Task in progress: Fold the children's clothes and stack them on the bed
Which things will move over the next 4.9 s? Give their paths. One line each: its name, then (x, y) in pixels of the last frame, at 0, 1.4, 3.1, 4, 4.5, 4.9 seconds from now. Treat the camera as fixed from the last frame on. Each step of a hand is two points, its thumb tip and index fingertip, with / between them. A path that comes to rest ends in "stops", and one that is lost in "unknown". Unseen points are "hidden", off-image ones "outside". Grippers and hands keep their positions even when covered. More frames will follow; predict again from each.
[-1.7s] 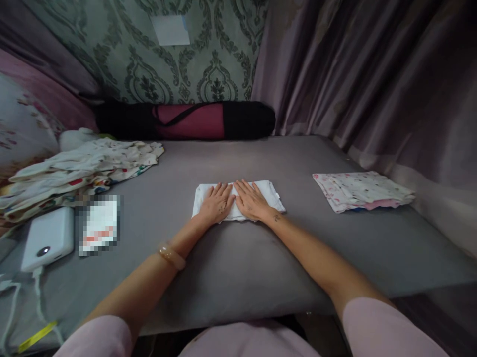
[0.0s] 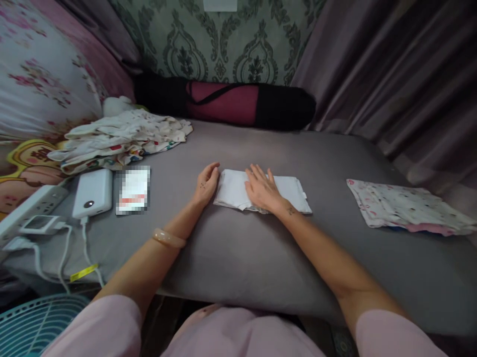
plain white baby garment: (257, 191) (257, 191) (254, 189) (409, 200) (387, 205) (375, 205)
left hand: (218, 169)/(221, 165) (257, 195)/(256, 180) (271, 166)/(259, 167) (411, 190)/(402, 185) (397, 201)/(386, 185) (387, 209)/(386, 203)
right hand: (247, 184)/(246, 172) (258, 191)/(260, 176) (304, 196)/(304, 190) outside (474, 216)/(461, 206) (442, 194)/(439, 195)

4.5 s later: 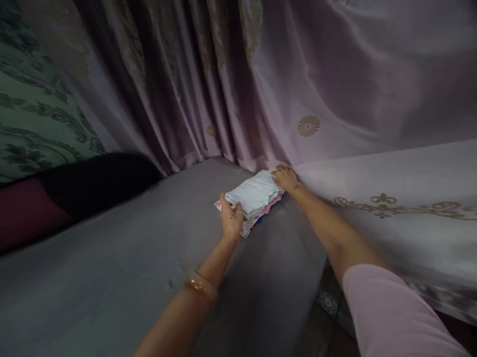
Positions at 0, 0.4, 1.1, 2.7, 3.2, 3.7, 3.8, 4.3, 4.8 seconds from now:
plain white baby garment: (254, 192) (249, 196) (251, 206) stops
left hand: (240, 202)/(230, 193) (241, 211)/(239, 205) (234, 214)/(233, 207) unknown
right hand: (276, 177)/(271, 174) (259, 175)/(261, 173) (242, 189)/(242, 181) unknown

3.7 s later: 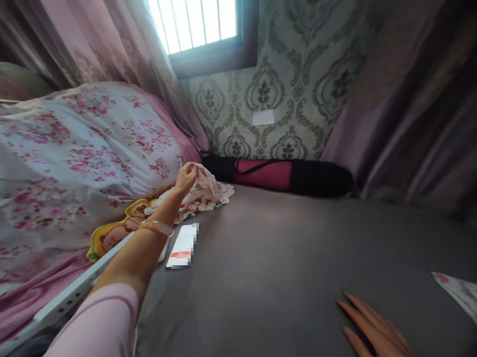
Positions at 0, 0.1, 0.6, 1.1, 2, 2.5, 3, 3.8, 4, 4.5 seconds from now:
patterned long-sleeve baby shirt: (205, 184) (214, 183) (290, 287) (296, 294) (291, 296) (302, 301) (313, 280) (338, 265) (358, 276) (326, 291)
left hand: (197, 166)/(200, 167) (210, 159)/(212, 160) (302, 205)/(292, 210) (302, 235)/(292, 229) (274, 246)/(267, 235) (268, 240)/(270, 242) (273, 219)/(274, 211) (287, 198)/(287, 198) (294, 209)/(292, 198) (281, 212)/(277, 207)

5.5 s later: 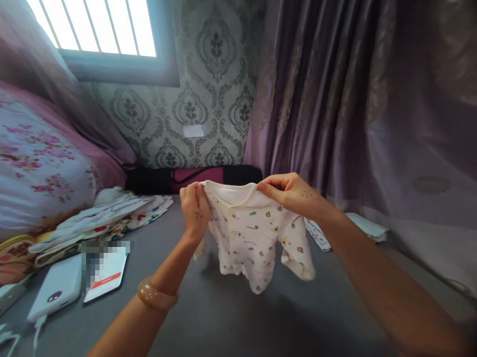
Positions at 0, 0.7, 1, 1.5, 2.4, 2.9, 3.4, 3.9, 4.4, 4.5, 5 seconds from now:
patterned long-sleeve baby shirt: (242, 234) (234, 239) (231, 274) (231, 279) (230, 248) (228, 248) (237, 237) (236, 231) (233, 235) stops
left hand: (200, 188)/(203, 186) (179, 205)/(182, 198) (193, 208)/(190, 211) (210, 231)/(206, 235) (215, 212)/(212, 216) (215, 212)/(212, 214) (242, 214)/(245, 215) (254, 219)/(254, 215) (259, 223)/(255, 215) (260, 224)/(255, 215) (263, 227)/(255, 214)
right hand: (257, 187)/(255, 194) (283, 201)/(276, 204) (269, 207)/(265, 213) (248, 229)/(251, 231) (241, 211)/(242, 213) (240, 208)/(239, 210) (277, 234)/(282, 234) (295, 227)/(290, 227) (289, 224)/(289, 226) (288, 222)/(288, 223) (289, 218)/(290, 218)

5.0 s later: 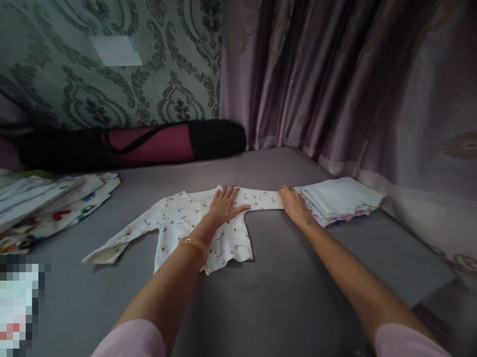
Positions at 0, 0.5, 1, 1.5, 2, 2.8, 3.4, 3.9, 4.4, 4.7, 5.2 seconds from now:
left hand: (249, 207)/(238, 189) (253, 208)/(241, 189) (178, 195)/(180, 190) (124, 239)/(120, 244) (132, 237)/(133, 238) (102, 216)/(95, 221) (87, 232)/(91, 226) (92, 227)/(75, 231) (151, 268)/(145, 281) (163, 269)/(154, 283) (153, 270)/(157, 256)
right hand: (280, 191)/(281, 190) (261, 194)/(259, 187) (249, 200)/(249, 191) (173, 197)/(168, 197) (172, 204)/(167, 200) (166, 204)/(166, 202) (158, 207)/(167, 195) (161, 199)/(167, 194) (248, 236)/(253, 245) (244, 247)/(252, 252) (252, 242)/(244, 232)

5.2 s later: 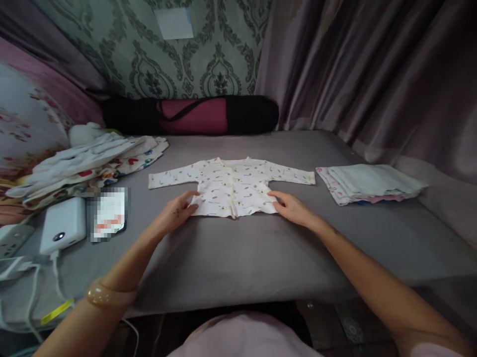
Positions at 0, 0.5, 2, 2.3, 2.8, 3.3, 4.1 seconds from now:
left hand: (199, 205)/(199, 199) (197, 206)/(199, 204) (249, 213)/(253, 206) (192, 197)/(189, 203) (192, 193)/(192, 196) (189, 181)/(195, 180) (223, 206)/(218, 189)
right hand: (275, 203)/(268, 196) (279, 204)/(270, 202) (251, 188)/(254, 177) (239, 189)/(243, 177) (221, 193)/(221, 185) (192, 202)/(200, 185) (245, 199)/(245, 185)

